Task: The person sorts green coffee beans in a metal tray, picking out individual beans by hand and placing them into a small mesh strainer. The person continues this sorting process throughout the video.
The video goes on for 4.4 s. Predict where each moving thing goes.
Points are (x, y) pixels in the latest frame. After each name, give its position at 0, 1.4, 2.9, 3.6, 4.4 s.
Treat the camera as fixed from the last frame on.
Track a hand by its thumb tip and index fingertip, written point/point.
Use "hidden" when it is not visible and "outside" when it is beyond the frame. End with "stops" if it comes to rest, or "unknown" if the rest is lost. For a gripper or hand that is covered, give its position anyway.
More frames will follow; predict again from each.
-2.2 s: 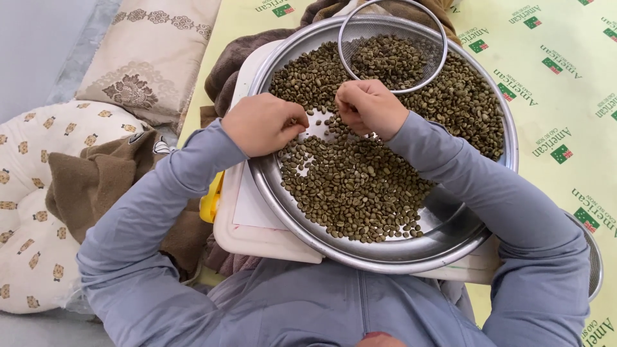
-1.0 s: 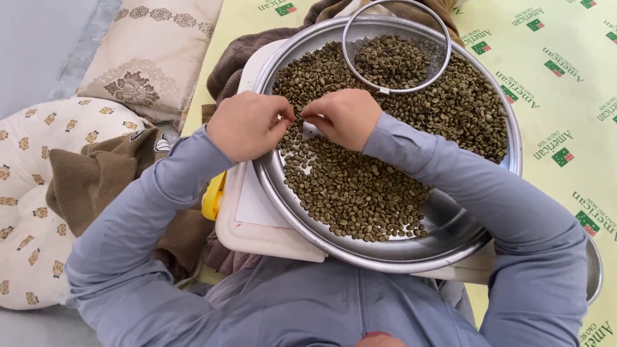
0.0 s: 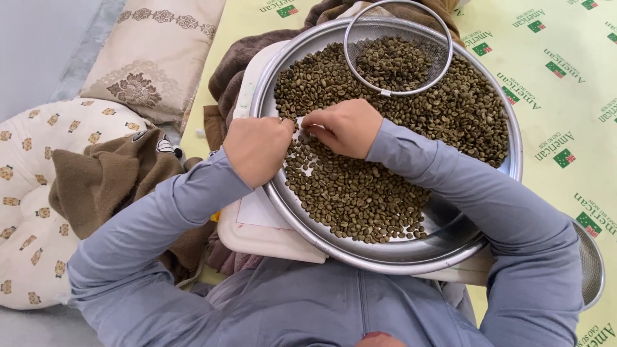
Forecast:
left hand: (277, 137)/(280, 132) (289, 121)/(287, 120) (385, 62)/(380, 57) (295, 101)/(290, 103) (304, 110)/(303, 108)
right hand: (314, 126)/(309, 125) (320, 120)/(318, 119) (400, 27)/(394, 20) (318, 83)/(314, 82) (310, 110)/(320, 109)

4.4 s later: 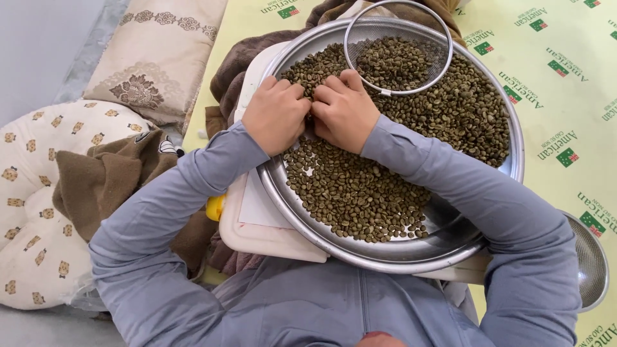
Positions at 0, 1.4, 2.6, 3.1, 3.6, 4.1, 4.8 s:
left hand: (302, 111)/(300, 109) (304, 114)/(304, 113) (299, 104)/(294, 104) (304, 105)/(298, 108) (310, 102)/(311, 100) (307, 88)/(318, 85) (312, 111)/(316, 110)
right hand: (307, 110)/(317, 109) (331, 95)/(325, 98) (317, 118)/(319, 116) (317, 128)/(322, 123) (322, 106)/(321, 111) (355, 78)/(347, 81) (335, 100)/(339, 103)

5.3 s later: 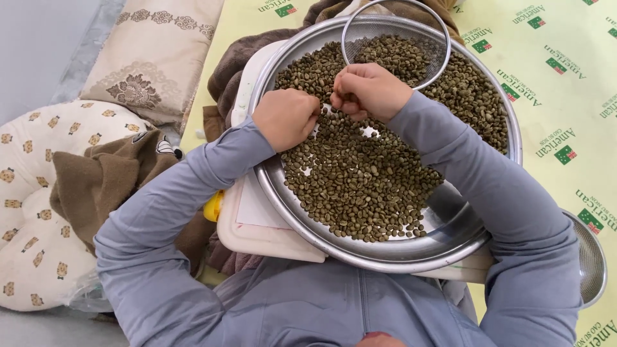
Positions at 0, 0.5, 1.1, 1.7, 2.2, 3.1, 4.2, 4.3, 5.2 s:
left hand: (312, 117)/(309, 114) (312, 88)/(314, 92) (308, 106)/(310, 106) (307, 108)/(299, 106) (303, 96)/(310, 104) (311, 116)/(310, 110) (298, 92)/(308, 103) (297, 90)/(306, 100) (311, 112)/(314, 111)
right hand: (340, 87)/(338, 91) (335, 106)/(327, 102) (326, 109)/(331, 103) (326, 113)/(331, 108) (347, 90)/(332, 100) (337, 104)/(335, 102) (331, 96)/(327, 101) (335, 87)/(332, 93) (335, 111)/(334, 113)

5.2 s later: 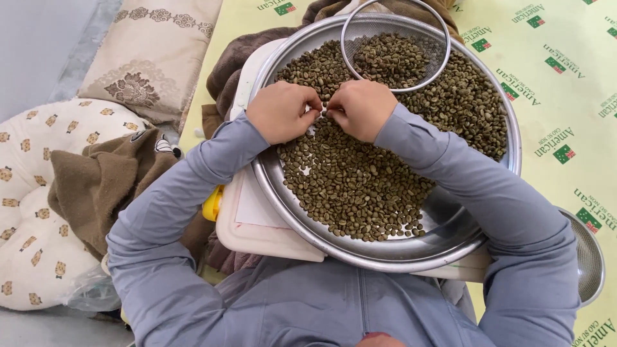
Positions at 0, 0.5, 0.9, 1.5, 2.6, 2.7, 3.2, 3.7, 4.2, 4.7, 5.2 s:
left hand: (310, 110)/(314, 109) (310, 100)/(313, 99) (309, 101)/(311, 99) (312, 103)/(312, 105) (292, 70)/(297, 76) (297, 77)/(308, 86) (297, 101)/(297, 102) (306, 104)/(300, 101) (324, 95)/(331, 106) (353, 136)/(360, 138) (354, 144)/(357, 141)
right hand: (335, 109)/(333, 111) (323, 116)/(330, 116) (345, 85)/(332, 98) (333, 105)/(334, 101) (348, 79)/(341, 81) (337, 87)/(323, 95) (317, 105)/(312, 102) (321, 101)/(323, 103) (394, 110)/(376, 110) (381, 145)/(375, 143) (374, 147)/(373, 145)

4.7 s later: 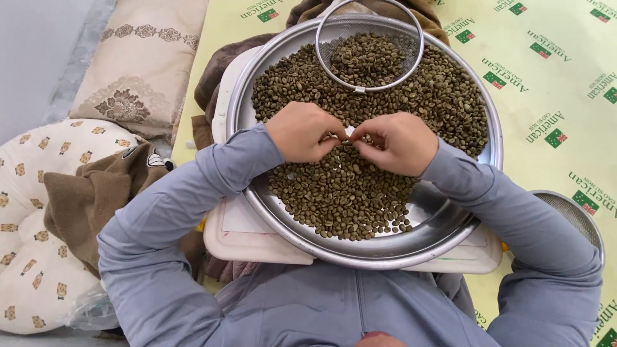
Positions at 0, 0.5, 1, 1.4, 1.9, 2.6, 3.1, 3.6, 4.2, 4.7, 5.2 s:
left hand: (333, 136)/(340, 137) (335, 144)/(339, 140) (330, 120)/(330, 134) (338, 142)/(340, 142) (343, 127)/(343, 129) (331, 145)/(332, 144) (334, 137)/(333, 136) (314, 111)/(321, 125) (318, 113)/(318, 124) (323, 126)/(323, 125) (322, 133)/(323, 129)
right hand: (360, 143)/(355, 141) (355, 145)/(354, 144) (362, 137)/(355, 136) (355, 141)/(355, 137) (362, 119)/(357, 124) (373, 121)/(363, 126) (375, 122)/(360, 133) (351, 134)/(343, 127) (346, 142)/(350, 139) (346, 141)/(343, 140) (360, 127)/(358, 124)

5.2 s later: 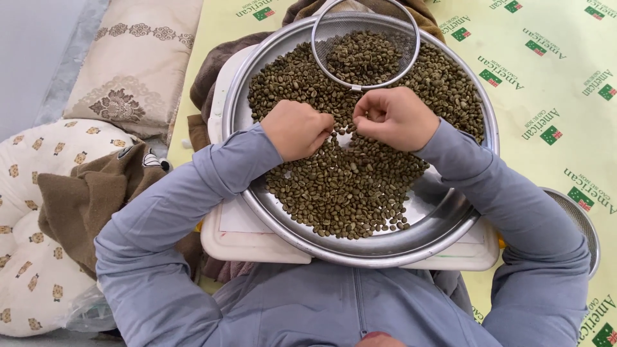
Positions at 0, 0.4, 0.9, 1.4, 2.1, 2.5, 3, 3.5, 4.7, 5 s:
green coffee bean: hidden hidden hidden hidden (399, 77) (390, 70) (384, 78) hidden hidden hidden
left hand: (322, 131)/(323, 127) (332, 128)/(329, 122) (320, 117)/(324, 132) (327, 113)/(317, 128) (326, 122)/(321, 120) (326, 121)/(319, 124) (323, 117)/(315, 117) (320, 117)/(320, 112) (318, 118)/(311, 116) (308, 119)/(302, 118)
right hand: (360, 125)/(359, 122) (363, 127)/(370, 124) (371, 133)/(371, 133) (382, 134)/(381, 129) (403, 75)/(410, 86) (396, 65)/(405, 85) (401, 80)/(394, 77) (383, 129)/(384, 130) (398, 84)/(383, 83) (397, 85)/(388, 88)

